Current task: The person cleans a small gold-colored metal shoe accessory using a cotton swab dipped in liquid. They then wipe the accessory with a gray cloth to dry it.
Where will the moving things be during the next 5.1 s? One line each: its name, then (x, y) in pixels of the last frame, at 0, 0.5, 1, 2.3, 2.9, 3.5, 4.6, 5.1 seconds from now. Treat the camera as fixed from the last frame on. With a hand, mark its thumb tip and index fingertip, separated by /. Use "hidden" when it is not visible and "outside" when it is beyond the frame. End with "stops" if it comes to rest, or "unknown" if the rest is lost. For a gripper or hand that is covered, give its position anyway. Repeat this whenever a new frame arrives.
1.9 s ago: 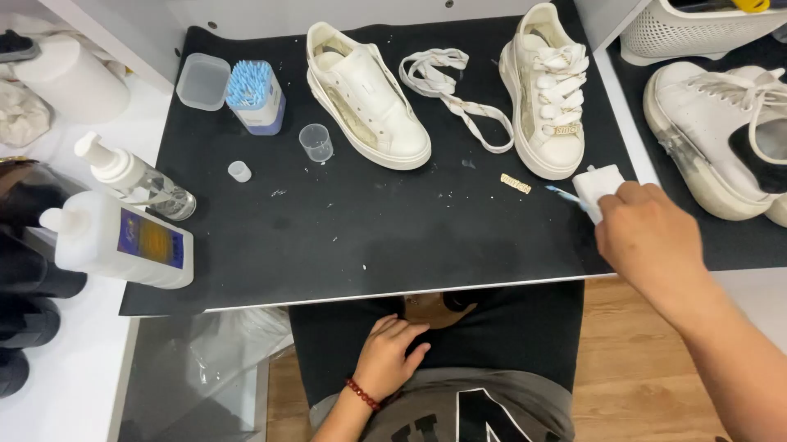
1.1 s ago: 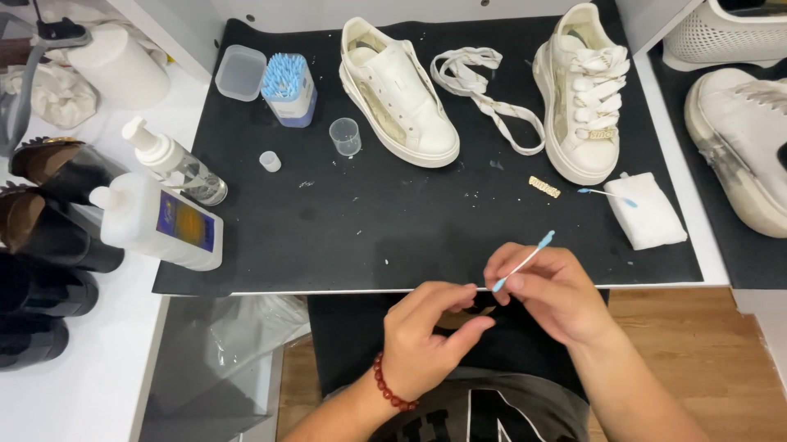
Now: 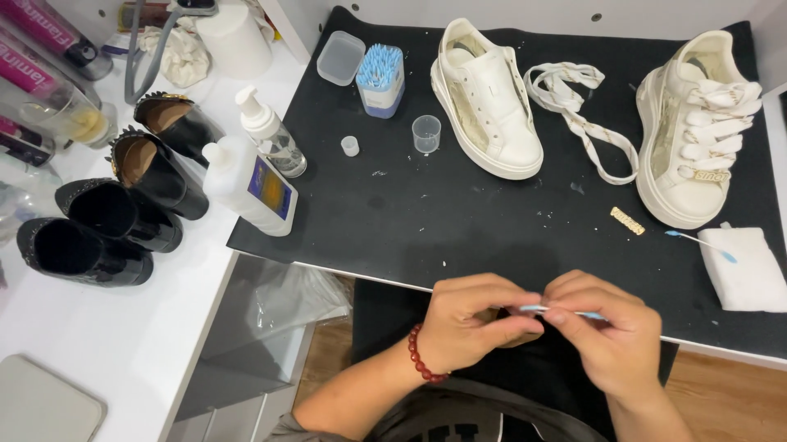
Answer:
blue-tipped cotton swab: (561, 311) (623, 257) (607, 266) (543, 297) (542, 297) (543, 301) (545, 294) (545, 295)
small clear plastic cup: (425, 134) (425, 134) (489, 218) (519, 274) stops
left hand: (535, 321)/(532, 295) (432, 157)/(411, 110) (481, 234)/(486, 197) (506, 298)/(520, 260) (502, 297)/(513, 261) (505, 296)/(512, 268) stops
right hand: (550, 310)/(552, 308) (618, 255)/(615, 255) (606, 266)/(608, 267) (537, 303)/(536, 284) (541, 298)/(542, 282) (539, 308)/(539, 296) (549, 299)/(550, 286) (550, 300)/(548, 282)

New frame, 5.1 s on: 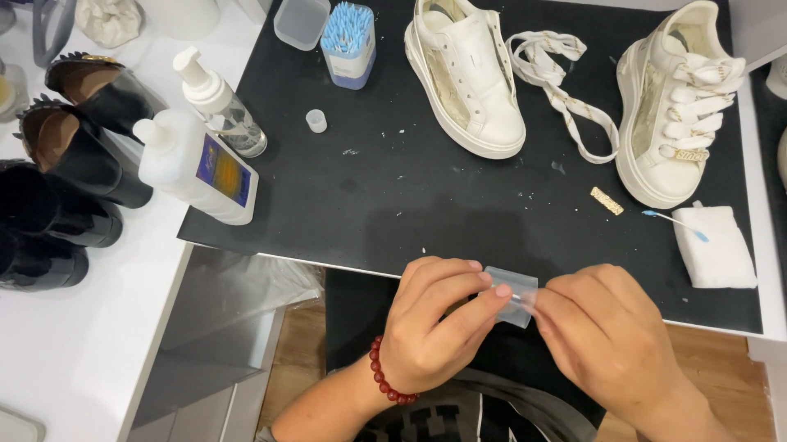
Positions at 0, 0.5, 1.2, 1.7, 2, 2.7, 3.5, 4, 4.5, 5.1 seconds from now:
blue-tipped cotton swab: (536, 306) (530, 302) (639, 207) (637, 206) (643, 221) (638, 235) (546, 237) (533, 228) (531, 222) (531, 232)
small clear plastic cup: (508, 297) (511, 298) (347, 173) (350, 159) stops
gold metal shoe tag: (606, 200) (606, 200) (606, 200) (608, 218) (606, 224) (558, 224) (504, 220) stops
left hand: (494, 304)/(505, 289) (493, 309)/(506, 287) (360, 192)/(333, 172) (527, 237)/(535, 208) (591, 232)/(598, 205) (545, 222)/(548, 219) (491, 231)/(507, 196) (500, 233)/(507, 199) stops
right hand: (541, 310)/(540, 294) (545, 308)/(549, 297) (646, 205)/(636, 203) (647, 205)/(634, 203) (657, 217)/(639, 219) (641, 238)/(641, 233) (541, 242)/(546, 232) (530, 235)/(528, 222) (529, 230)/(527, 216) (532, 238)/(528, 225)

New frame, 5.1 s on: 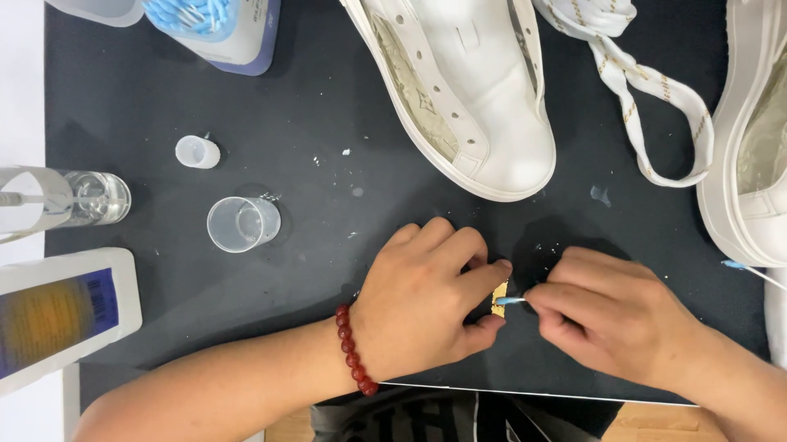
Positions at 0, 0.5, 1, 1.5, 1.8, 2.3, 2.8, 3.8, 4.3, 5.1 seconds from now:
blue-tipped cotton swab: (541, 301) (545, 297) (546, 290) (540, 303) (543, 294) (529, 319) (523, 317) (531, 300) (530, 300) (523, 314)
left hand: (491, 323)/(508, 275) (488, 321)/(504, 273) (490, 323)/(505, 277) (488, 324)/(503, 275) (488, 323)/(504, 277) (490, 323)/(500, 279) (488, 324)/(495, 280) stops
right hand: (542, 305)/(538, 295) (546, 301)/(542, 290) (541, 300)/(542, 287) (538, 313)/(536, 306) (542, 316)/(538, 293) (530, 322)/(520, 314) (517, 320)/(507, 300) (520, 306)/(517, 287) (521, 305)/(516, 287) (520, 312)/(510, 297)

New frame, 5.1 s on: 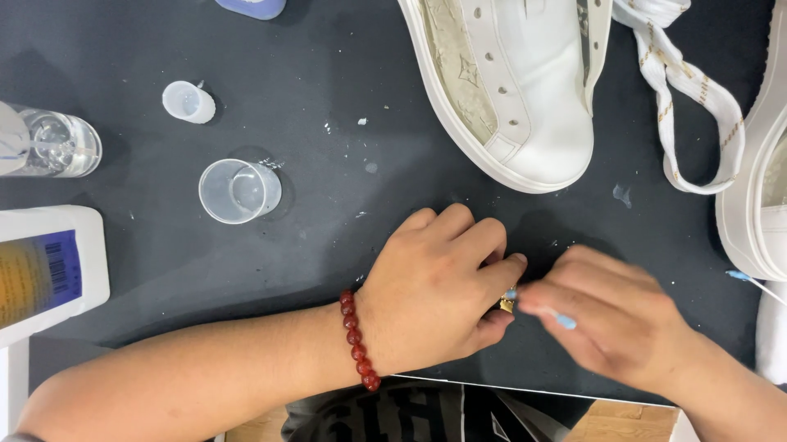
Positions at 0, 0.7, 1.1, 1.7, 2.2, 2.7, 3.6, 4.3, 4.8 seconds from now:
blue-tipped cotton swab: (541, 309) (546, 304) (551, 295) (544, 307) (542, 307) (539, 310) (542, 300) (540, 319) (540, 336)
right hand: (535, 307)/(530, 291) (535, 310)/(533, 288) (539, 297)/(542, 281) (534, 312)/(531, 292) (531, 309)/(529, 290) (530, 310)/(531, 296) (535, 311)/(539, 299) (527, 320)/(538, 311) (515, 331)/(524, 311)

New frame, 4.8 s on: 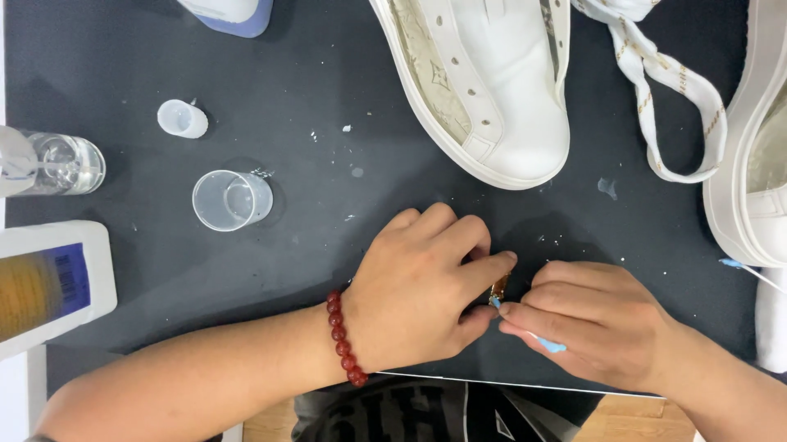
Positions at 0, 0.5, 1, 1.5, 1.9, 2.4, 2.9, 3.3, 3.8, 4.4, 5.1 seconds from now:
blue-tipped cotton swab: (528, 328) (534, 320) (537, 319) (540, 319) (542, 321) (530, 336) (527, 328) (531, 325) (535, 329) (529, 331) (526, 330)
left hand: (487, 313)/(510, 270) (487, 314)/(508, 272) (486, 316)/(512, 271) (487, 317)/(513, 273) (489, 317)/(512, 273) (484, 315)/(505, 273) (486, 317)/(506, 271) (485, 314)/(502, 271) (486, 313)/(507, 268) (477, 297)/(504, 271) (482, 296)/(501, 274)
right hand: (504, 325)/(510, 304) (518, 325)/(520, 299) (524, 323)/(522, 297) (525, 321)/(527, 300) (520, 322)/(523, 302) (522, 326)/(518, 304) (506, 322)/(509, 298) (512, 319)/(518, 295) (517, 323)/(521, 303) (512, 327)/(516, 305) (512, 323)/(512, 302)

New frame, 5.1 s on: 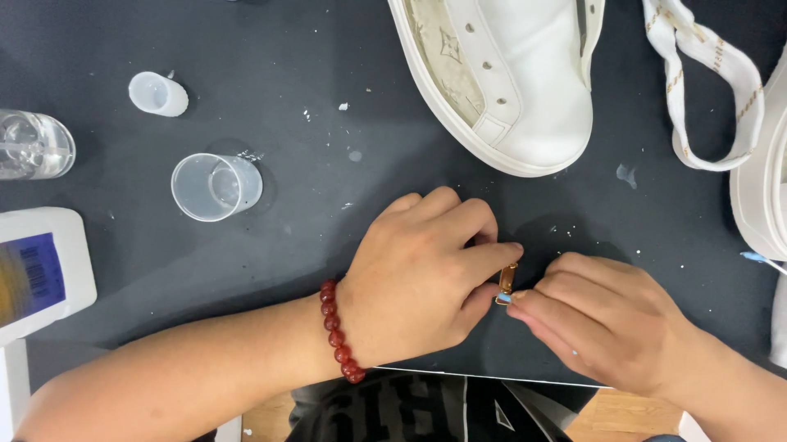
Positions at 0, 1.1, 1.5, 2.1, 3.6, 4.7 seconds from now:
blue-tipped cotton swab: (536, 324) (554, 303) (549, 314) (558, 303) (555, 311) (553, 299)
gold metal shoe tag: (507, 282) (507, 292) (507, 292) (504, 295) stops
left hand: (491, 289)/(513, 266) (502, 316)/(514, 271) stops
right hand: (520, 316)/(523, 295) (534, 298)/(539, 279) (530, 306)/(535, 291) (528, 302)/(540, 287) (530, 303)/(536, 292) (525, 289)/(539, 280)

